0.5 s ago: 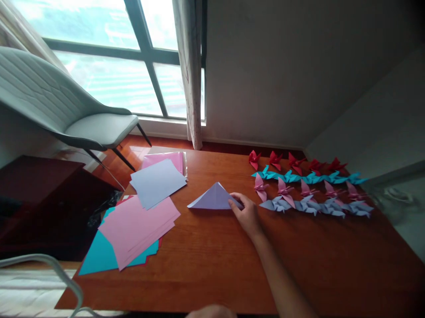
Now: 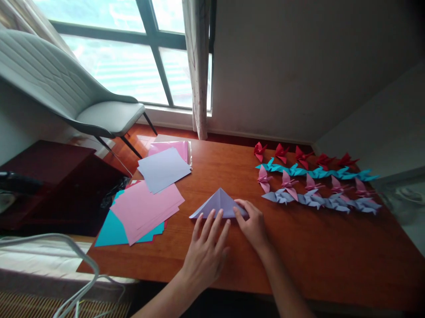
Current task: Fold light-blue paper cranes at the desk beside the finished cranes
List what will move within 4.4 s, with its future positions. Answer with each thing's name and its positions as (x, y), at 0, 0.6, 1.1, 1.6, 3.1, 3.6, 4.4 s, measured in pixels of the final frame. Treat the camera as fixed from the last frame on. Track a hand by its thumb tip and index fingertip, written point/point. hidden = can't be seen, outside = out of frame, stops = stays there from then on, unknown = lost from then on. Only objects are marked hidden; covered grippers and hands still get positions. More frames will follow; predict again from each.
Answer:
pale lavender-blue creased origami paper: (218, 205) (215, 210) (220, 221) (221, 250) (229, 261) (229, 258) (229, 257)
left hand: (228, 246)/(231, 223) (211, 219)/(209, 195) (212, 219)/(214, 217) (220, 235)/(221, 236) (226, 249)/(219, 256) (227, 246)/(223, 253) (226, 241)/(222, 251)
right hand: (236, 207)/(233, 202) (236, 216)/(232, 212) (229, 217)/(227, 211) (229, 233)/(228, 240) (234, 239)/(234, 248) (235, 236)/(234, 245) (234, 234)/(233, 242)

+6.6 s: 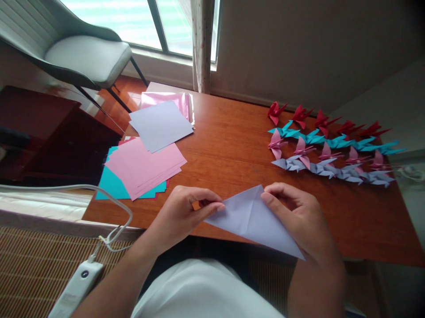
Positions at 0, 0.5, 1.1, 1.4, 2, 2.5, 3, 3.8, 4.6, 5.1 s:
pale lavender-blue creased origami paper: (251, 217) (251, 216) (252, 216) (253, 215) (242, 201) (231, 173) (233, 171) (235, 174) (231, 173) (231, 174)
left hand: (224, 207)/(224, 210) (224, 205)/(222, 210) (224, 206)/(223, 209) (224, 207)/(222, 210) (218, 194)/(216, 201) (214, 169)/(211, 174) (217, 167)/(214, 173) (217, 170)/(215, 173) (216, 169)/(217, 165) (221, 170)/(230, 171)
right hand: (262, 194)/(261, 200) (261, 197)/(261, 201) (262, 197)/(263, 202) (262, 196)/(262, 202) (250, 184)/(249, 188) (236, 159)/(235, 162) (237, 157)/(236, 161) (239, 160)/(240, 164) (235, 162)/(238, 161) (236, 161)/(234, 163)

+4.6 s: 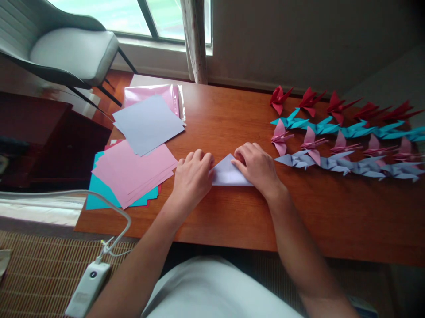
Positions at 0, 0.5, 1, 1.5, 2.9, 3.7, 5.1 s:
left hand: (211, 171)/(212, 166) (217, 172)/(228, 172) (223, 176)/(227, 173) (228, 183)/(230, 176) (205, 182)/(213, 171) (236, 223)/(231, 189) (220, 219)/(212, 185)
right hand: (233, 161)/(236, 160) (233, 160)/(231, 162) (232, 173)/(232, 175) (234, 181)/(233, 182) (243, 200)/(236, 181) (236, 203)/(232, 185) (242, 207)/(244, 187)

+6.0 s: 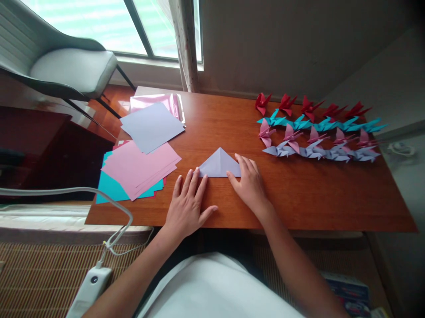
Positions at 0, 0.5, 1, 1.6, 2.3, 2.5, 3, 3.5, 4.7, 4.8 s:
pale lavender-blue creased origami paper: (220, 165) (223, 171) (219, 183) (222, 193) (231, 189) (236, 202) (239, 207) (234, 199) (224, 196) (222, 197)
left hand: (215, 205)/(207, 176) (205, 200)/(204, 180) (215, 186)/(216, 173) (212, 194)/(218, 177) (216, 196)/(219, 184) (209, 196)/(220, 195) (236, 201)/(227, 210) (228, 192)/(221, 206) (207, 190)/(200, 201) (204, 190)/(195, 201)
right hand: (229, 172)/(234, 154) (230, 165)/(230, 168) (221, 202)/(219, 189) (237, 188)/(233, 178) (248, 181)/(246, 175) (255, 182)/(255, 182) (258, 178)/(248, 181) (241, 177)/(237, 179) (248, 182)/(243, 187) (250, 181)/(245, 187)

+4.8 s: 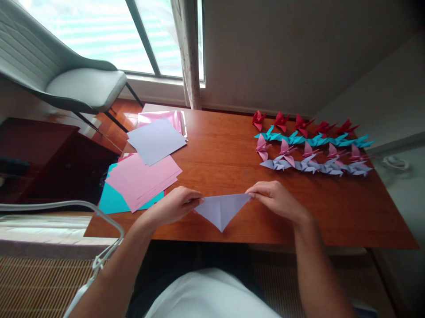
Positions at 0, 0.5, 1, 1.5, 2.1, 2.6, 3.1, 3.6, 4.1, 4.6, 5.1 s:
pale lavender-blue creased origami paper: (222, 209) (227, 185) (230, 186) (232, 187) (233, 187) (223, 189) (224, 190) (226, 190) (226, 196) (227, 189) (228, 198)
left hand: (204, 202)/(196, 213) (203, 193)/(206, 198) (210, 197)/(215, 192) (208, 194)/(215, 203) (229, 210)/(228, 184) (212, 188)/(210, 195) (209, 185)/(209, 182) (207, 190)/(205, 184) (210, 194)/(211, 198) (206, 190)/(209, 189) (205, 198)/(212, 189)
right hand: (248, 194)/(244, 200) (256, 182)/(252, 178) (246, 189)/(239, 184) (249, 191)/(240, 187) (236, 200)/(234, 199) (243, 199)/(240, 201) (246, 196)/(241, 192) (253, 191)/(249, 188) (248, 194)/(246, 191) (245, 195)/(250, 214) (247, 201)/(242, 194)

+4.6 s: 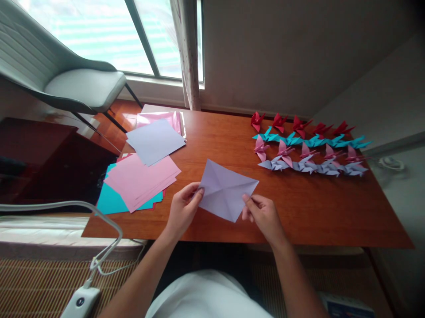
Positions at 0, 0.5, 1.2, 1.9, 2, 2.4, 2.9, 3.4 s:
pale lavender-blue creased origami paper: (226, 189) (227, 198) (230, 211) (229, 205) (228, 202) (224, 194) (226, 202) (228, 204)
left hand: (205, 190)/(207, 189) (203, 198)/(210, 189) (198, 208)/(213, 202) (208, 221)/(210, 217) (209, 220)/(209, 215) (204, 197)/(199, 193) (208, 198)/(206, 194) (209, 200)/(207, 203)
right hand: (243, 195)/(248, 214) (245, 201)/(240, 194) (263, 208)/(254, 203) (255, 213)/(251, 214) (253, 213)/(250, 214) (245, 207)/(253, 182) (249, 194)/(247, 190) (253, 194)/(250, 194)

